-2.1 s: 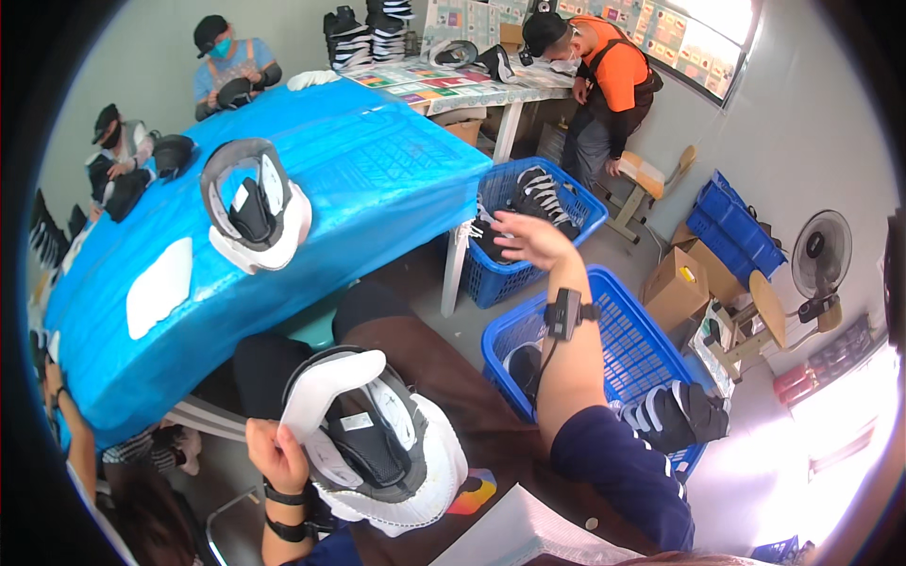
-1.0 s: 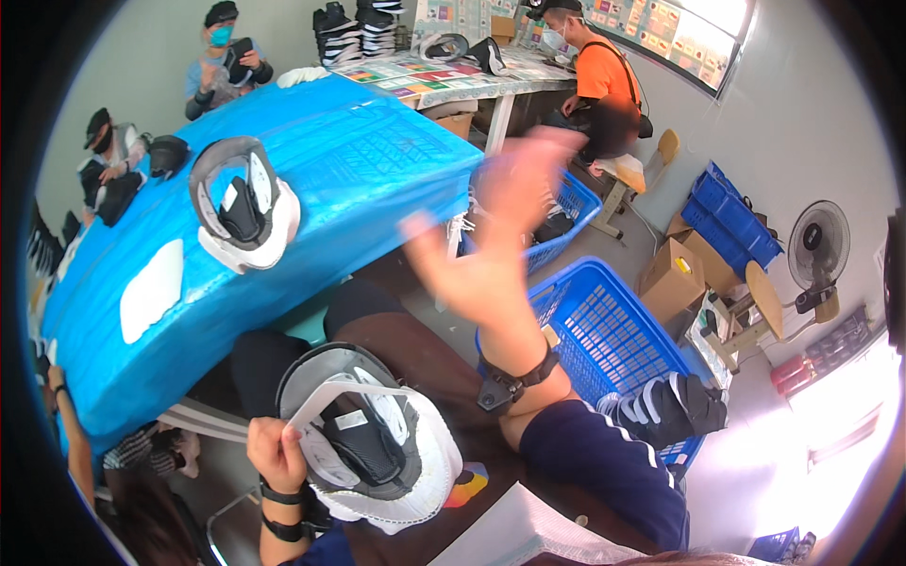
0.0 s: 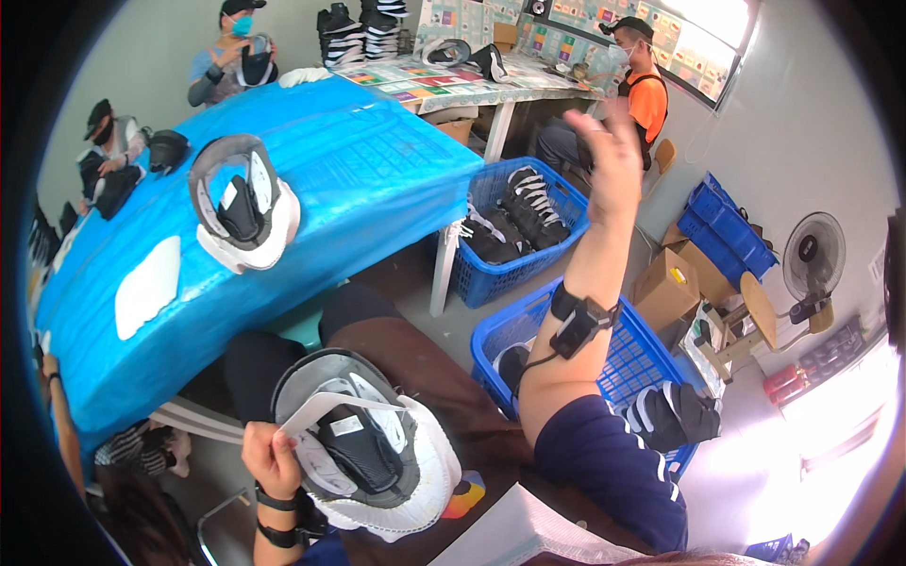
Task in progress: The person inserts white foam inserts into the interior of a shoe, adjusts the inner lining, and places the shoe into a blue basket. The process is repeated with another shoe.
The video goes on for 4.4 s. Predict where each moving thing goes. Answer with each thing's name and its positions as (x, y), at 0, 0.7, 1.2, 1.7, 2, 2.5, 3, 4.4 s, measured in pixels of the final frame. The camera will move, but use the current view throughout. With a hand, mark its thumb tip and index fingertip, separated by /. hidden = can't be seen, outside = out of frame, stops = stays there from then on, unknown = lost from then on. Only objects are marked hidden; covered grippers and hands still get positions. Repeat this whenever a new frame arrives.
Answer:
white foam insert: (331, 399) (331, 404) (330, 406) (328, 407) (328, 407) (328, 407) (308, 402) (328, 390)
right hand: (586, 130)/(628, 106) (604, 471)/(607, 500) (427, 357)/(405, 291) (646, 514)/(646, 525) (555, 479)/(556, 491) (401, 370)/(383, 312) (368, 404)/(370, 397) (354, 343)/(336, 287)

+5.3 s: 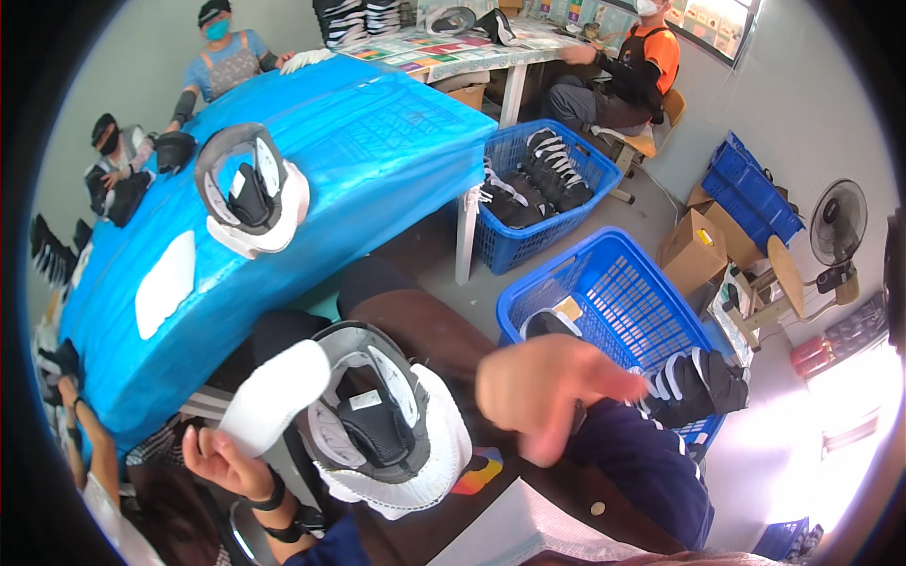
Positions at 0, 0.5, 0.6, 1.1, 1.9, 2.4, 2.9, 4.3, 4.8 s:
black and white shoe upper: (382, 420) (382, 420) (382, 420) (382, 420) (399, 423) stops
white foam insert: (276, 395) (321, 364) (325, 349) (323, 357) (349, 376) (345, 370) (340, 362) (337, 356) (329, 368)
left hand: (216, 439)/(183, 427) (285, 418)/(265, 410) (295, 404)/(282, 388) (285, 400)/(288, 397) (322, 415)/(314, 424) (331, 406)/(319, 417) (325, 402)/(319, 406) (323, 394)/(320, 399) (328, 386)/(305, 353)
right hand: (626, 394)/(501, 443) (369, 350)/(374, 340) (367, 332)/(371, 324) (370, 353)/(389, 351) (390, 372)/(409, 365) (384, 369)/(403, 362) (376, 363)/(397, 355) (349, 351)/(331, 327) (340, 351)/(339, 341)

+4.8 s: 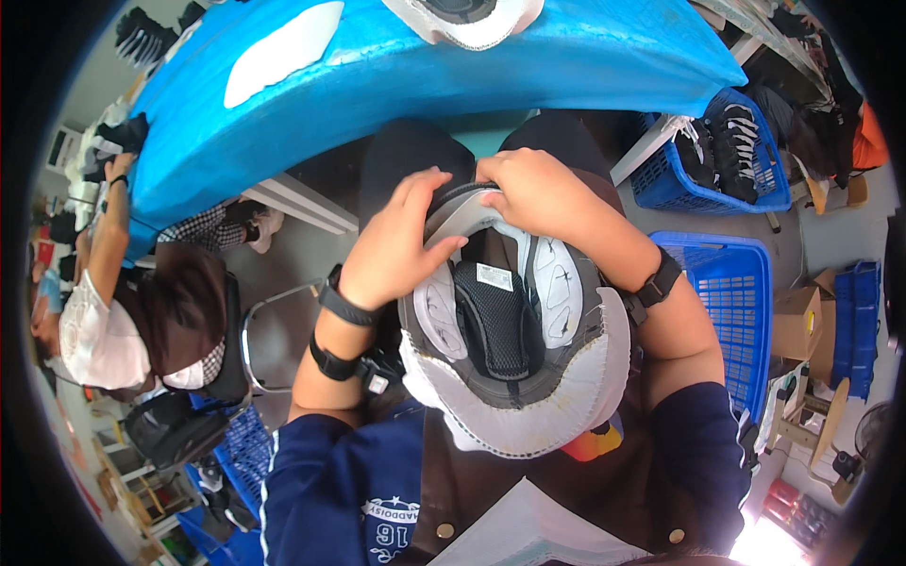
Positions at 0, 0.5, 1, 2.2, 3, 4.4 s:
white foam insert: (464, 215) (468, 219) (469, 221) (448, 246) (475, 223) (486, 218)
left hand: (454, 237)/(447, 184) (463, 251)/(457, 215) (471, 256)/(458, 213) (470, 268)/(453, 215) (471, 242)/(459, 216) (470, 221)/(457, 213)
right hand: (485, 201)/(490, 189) (493, 204)/(496, 191) (496, 207)/(490, 196) (474, 238)/(469, 237) (500, 214)/(496, 203) (488, 204)/(486, 184)

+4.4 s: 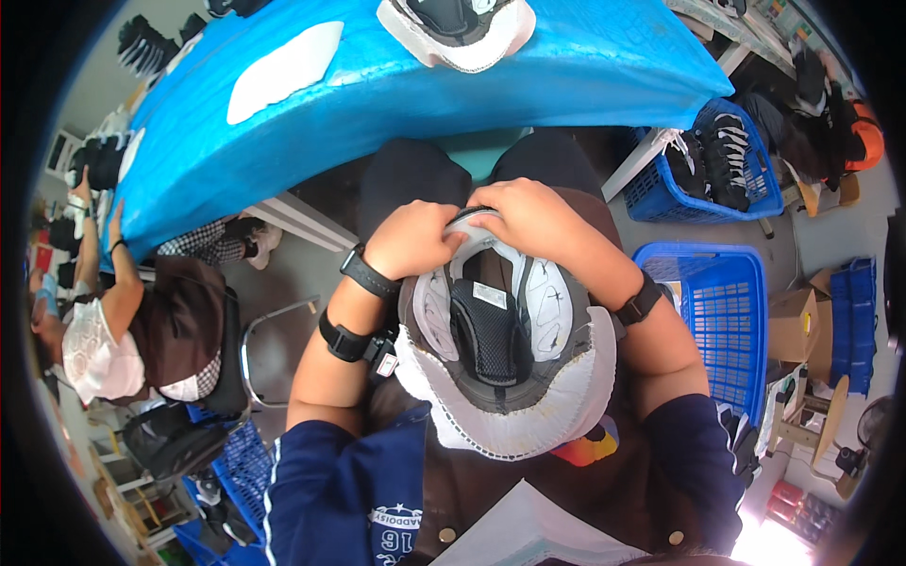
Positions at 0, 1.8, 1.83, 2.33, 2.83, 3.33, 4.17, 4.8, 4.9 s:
white foam insert: (477, 235) (502, 236) (502, 237) (507, 238) (506, 234) (512, 237) (493, 234) (501, 235) (503, 234)
left hand: (461, 238)/(450, 231) (489, 238)/(475, 229) (487, 237)/(475, 228) (484, 236)/(491, 222) (485, 233)/(497, 221) (490, 232)/(493, 224) (477, 237)/(465, 232) (483, 237)/(475, 235) (482, 237)/(472, 235)
right hand: (479, 221)/(477, 202) (523, 251)/(523, 222) (521, 250)/(520, 212) (520, 242)/(511, 223) (530, 243)/(524, 227) (534, 241)/(541, 234) (493, 234)/(495, 221) (510, 240)/(526, 228) (514, 242)/(531, 231)

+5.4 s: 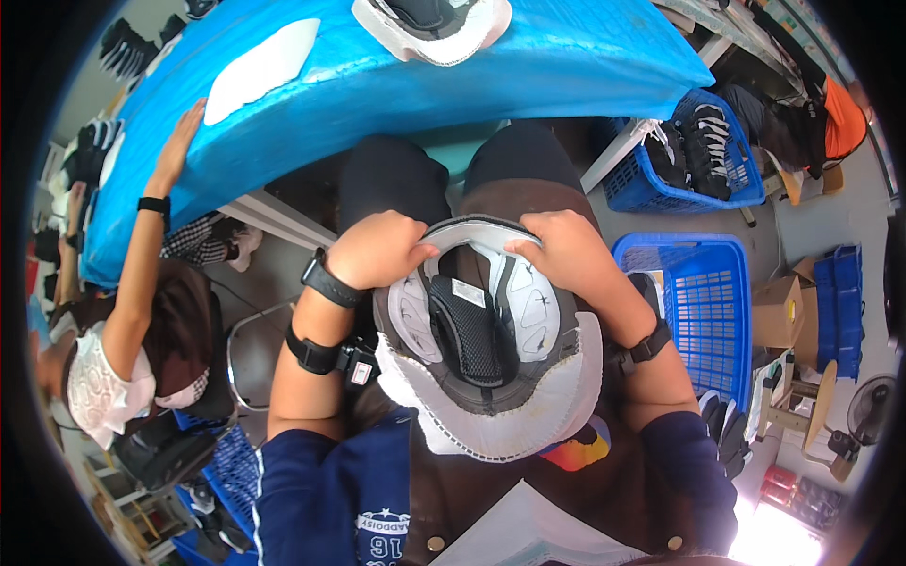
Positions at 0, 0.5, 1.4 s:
right hand: (511, 248)/(532, 241) (501, 237)/(511, 225) (514, 250)/(531, 240)

